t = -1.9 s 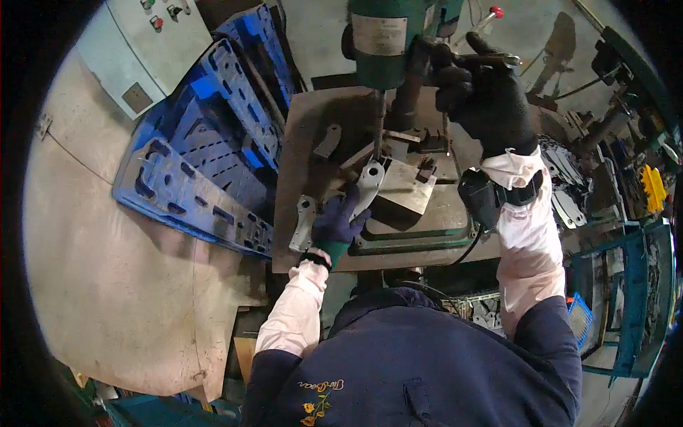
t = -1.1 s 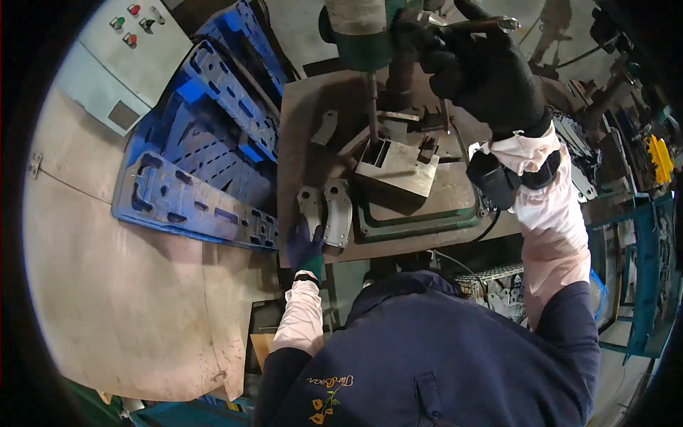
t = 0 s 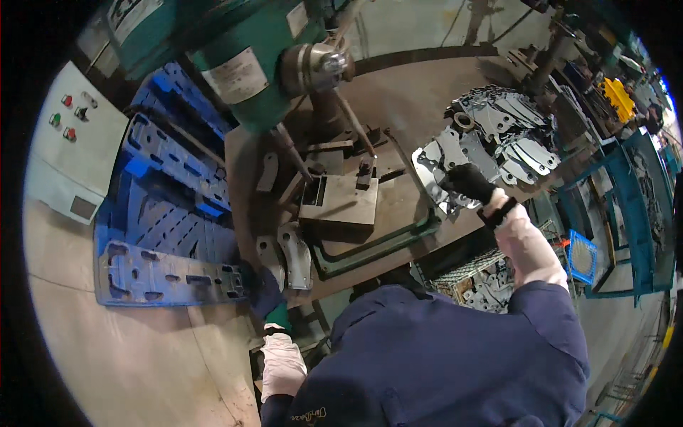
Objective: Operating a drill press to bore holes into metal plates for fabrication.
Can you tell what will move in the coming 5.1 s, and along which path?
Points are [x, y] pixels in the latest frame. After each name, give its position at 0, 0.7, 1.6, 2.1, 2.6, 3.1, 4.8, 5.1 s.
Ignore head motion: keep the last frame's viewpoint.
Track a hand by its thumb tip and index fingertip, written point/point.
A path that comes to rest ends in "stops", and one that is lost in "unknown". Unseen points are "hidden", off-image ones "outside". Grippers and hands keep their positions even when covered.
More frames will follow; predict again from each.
three-spoke drill press feed handle: [323, 66] [323, 66] [322, 57] [333, 61] [345, 58] [353, 55] [364, 56] [349, 56]
curved metal plate with hole: [451, 153] [314, 224] [315, 203] stops
left hand: [270, 271]/[252, 266] [335, 263]/[320, 239] [322, 228]/[306, 207] stops
right hand: [443, 188]/[443, 187] [341, 274]/[327, 262] [342, 62]/[316, 66] [335, 142]/[321, 134] [342, 153]/[337, 152] [352, 133]/[342, 134] [363, 71]/[361, 61] [360, 118]/[358, 108]

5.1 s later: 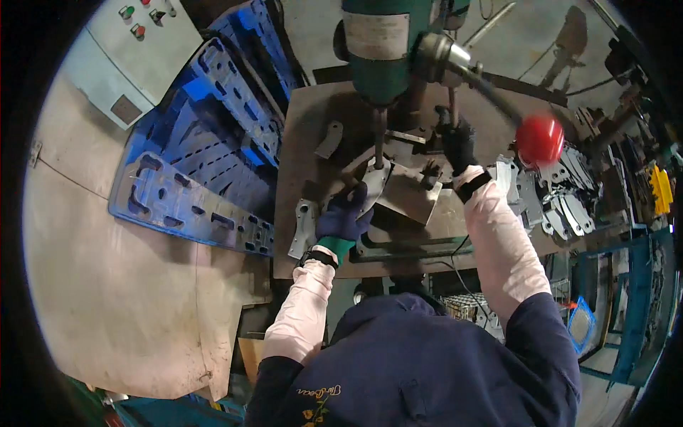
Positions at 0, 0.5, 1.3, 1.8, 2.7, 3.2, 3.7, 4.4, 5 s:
curved metal plate with hole: [372, 185] [374, 183] [303, 223] [303, 223] [304, 223] [304, 229] stops
curved metal plate with hole: hidden hidden hidden hidden [505, 176] [419, 212] [376, 198] [375, 183] [375, 182]
left hand: [369, 214]/[365, 185] [373, 210]/[364, 183] [310, 248]/[291, 229] [315, 254]/[297, 231] [310, 236]/[296, 222] [416, 253]/[422, 227] [371, 235]/[366, 211] [372, 213]/[363, 185] [372, 212]/[362, 182]
right hand: [443, 121]/[443, 112] [480, 94]/[440, 89] [499, 45]/[452, 56] [499, 153]/[494, 149] [491, 185]/[490, 185] [428, 261]/[422, 244] [410, 222]/[401, 209] [495, 56]/[455, 65] [438, 140]/[418, 135]

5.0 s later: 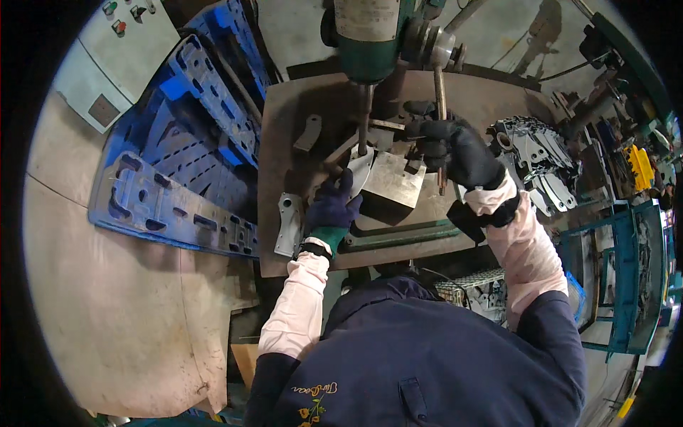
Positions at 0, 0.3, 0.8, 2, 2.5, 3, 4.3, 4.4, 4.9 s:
three-spoke drill press feed handle: [440, 48] [440, 50] [439, 50] [445, 49] [455, 60] [437, 51] [437, 42] [437, 42] [433, 46]
curved metal plate with hole: [359, 171] [358, 170] [359, 171] [359, 173] [360, 172] [359, 173] [290, 219] stops
left hand: [358, 200]/[346, 171] [358, 201]/[348, 173] [357, 201]/[348, 173] [358, 204]/[349, 173] [356, 206]/[347, 175] [356, 204]/[347, 173] [296, 247]/[278, 227] stops
right hand: [427, 119]/[407, 116] [418, 125]/[407, 120] [420, 117]/[412, 118] [429, 97]/[428, 100] [446, 71]/[447, 65] [420, 116]/[417, 121] [480, 31]/[441, 44] [483, 34]/[442, 46] [519, 135]/[511, 135]

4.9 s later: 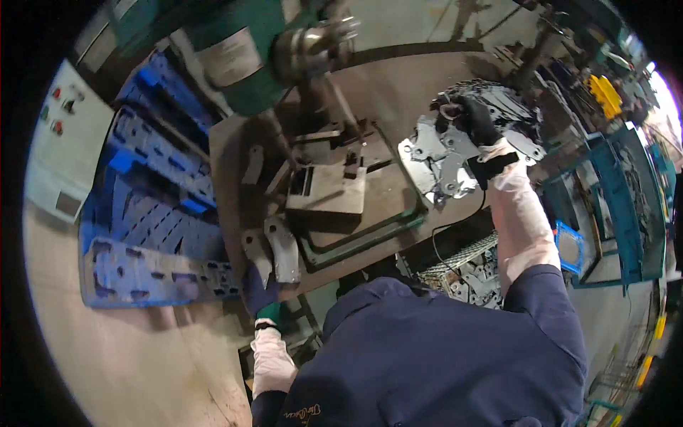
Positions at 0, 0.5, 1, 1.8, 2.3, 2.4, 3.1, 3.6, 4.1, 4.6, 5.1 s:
three-spoke drill press feed handle: [318, 49] [318, 49] [318, 49] [318, 49] [318, 49] [310, 50] [318, 47] [333, 47] [339, 45] [346, 44] [351, 43]
curved metal plate with hole: hidden hidden [463, 159] [324, 249] [308, 212] [308, 205] [303, 191] stops
left hand: [273, 277]/[252, 266] [263, 275]/[242, 265] [257, 257]/[237, 244] [296, 266]/[334, 259] [318, 243]/[302, 224] [319, 235]/[301, 214] [309, 216]/[290, 197] stops
right hand: [456, 103]/[449, 106] [441, 192]/[441, 174] [469, 155]/[470, 153] [351, 203]/[341, 207] [356, 61]/[304, 93] [368, 29]/[307, 63] [353, 22]/[313, 41] [329, 147]/[297, 143] [330, 144]/[315, 152] [335, 134]/[329, 139] [342, 114]/[336, 115]

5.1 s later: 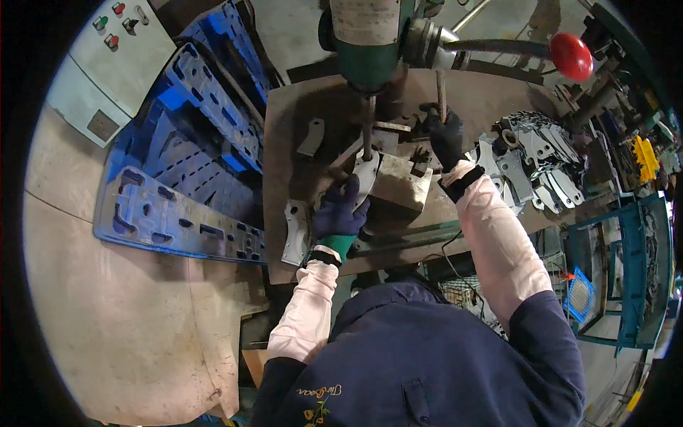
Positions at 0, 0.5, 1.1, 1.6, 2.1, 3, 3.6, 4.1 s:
curved metal plate with hole: [365, 177] [364, 178] [364, 176] [364, 177] [353, 201] [296, 225] [290, 227] [289, 231]
left hand: [365, 206]/[355, 180] [364, 205]/[355, 177] [366, 206]/[355, 178] [364, 205]/[354, 178] [350, 238]/[340, 213] [309, 253]/[288, 232] [303, 253]/[283, 234] [293, 253]/[270, 237]
right hand: [428, 112]/[420, 111] [435, 98]/[432, 92] [442, 88]/[446, 86] [427, 133]/[410, 128] [483, 29]/[432, 33] [496, 52]/[457, 53] [496, 183]/[503, 174] [471, 174]/[472, 165]

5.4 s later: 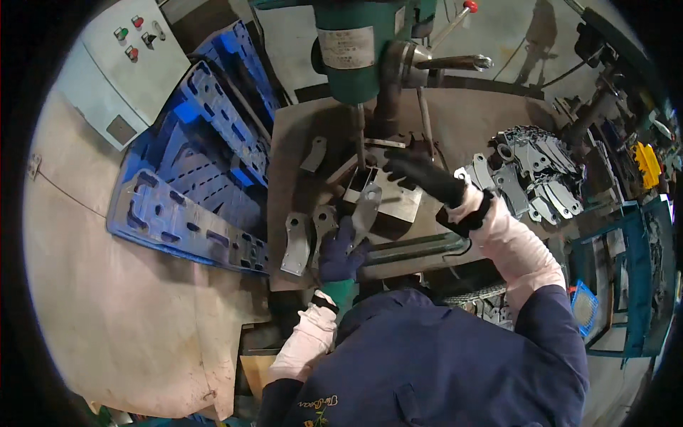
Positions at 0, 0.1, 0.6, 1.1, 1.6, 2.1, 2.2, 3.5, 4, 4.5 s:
three-spoke drill press feed handle: [415, 65] [415, 65] [415, 63] [414, 65] [423, 68] [422, 69] [423, 68] [421, 72] [431, 75] [421, 70]
curved metal plate with hole: [365, 211] [362, 204] [361, 189] stops
left hand: [367, 246]/[350, 219] [366, 236]/[348, 212] [363, 214]/[349, 191] stops
right hand: [389, 162]/[381, 159] [426, 107]/[392, 124] [453, 48]/[423, 63] [434, 114]/[399, 109] [407, 156]/[393, 149] [405, 148]/[395, 148] [407, 146]/[397, 149] [420, 119]/[416, 117] [428, 93]/[429, 84] [418, 128]/[415, 117]

